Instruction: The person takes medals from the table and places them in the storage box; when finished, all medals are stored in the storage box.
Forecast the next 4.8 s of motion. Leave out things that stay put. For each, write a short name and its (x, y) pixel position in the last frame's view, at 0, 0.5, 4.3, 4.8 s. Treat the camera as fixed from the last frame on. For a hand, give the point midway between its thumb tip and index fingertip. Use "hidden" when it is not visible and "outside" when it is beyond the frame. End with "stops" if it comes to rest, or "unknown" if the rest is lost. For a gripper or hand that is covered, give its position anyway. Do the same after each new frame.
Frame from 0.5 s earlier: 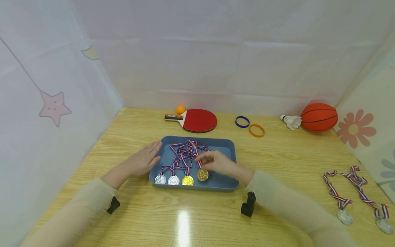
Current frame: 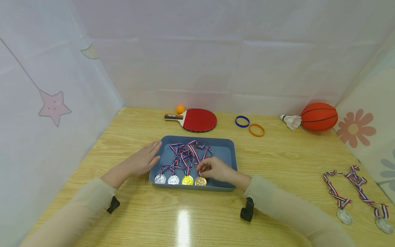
silver medal with striped ribbon: (344, 217) (344, 217) (341, 203) (346, 195)
right hand: (194, 174) (195, 175) (335, 195) (339, 185)

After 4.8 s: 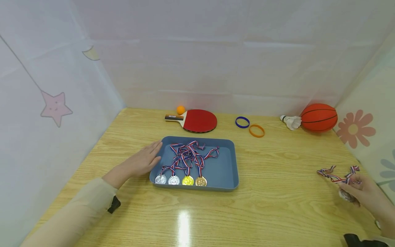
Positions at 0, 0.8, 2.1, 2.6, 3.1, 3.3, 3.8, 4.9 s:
silver medal with striped ribbon: (346, 195) (338, 182) (285, 141) (250, 144) (224, 160) (220, 168) (216, 181) (214, 182)
right hand: (339, 185) (331, 174) (278, 125) (240, 130) (214, 148) (209, 157) (204, 171) (204, 174)

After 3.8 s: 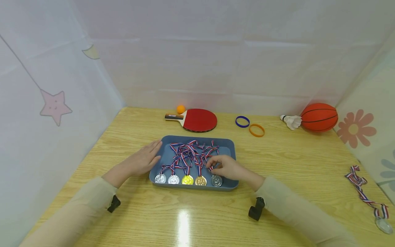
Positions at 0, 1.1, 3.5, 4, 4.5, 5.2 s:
silver medal with striped ribbon: (383, 225) (383, 225) hidden hidden (366, 194) (335, 164)

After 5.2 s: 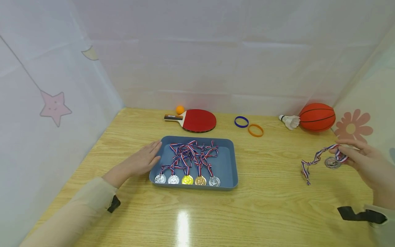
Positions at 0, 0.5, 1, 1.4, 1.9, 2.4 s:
silver medal with striped ribbon: (333, 163) (302, 145) (267, 133) (245, 138) (231, 156) hidden
right hand: (332, 145) (296, 126) (260, 115) (236, 123) (223, 143) unknown

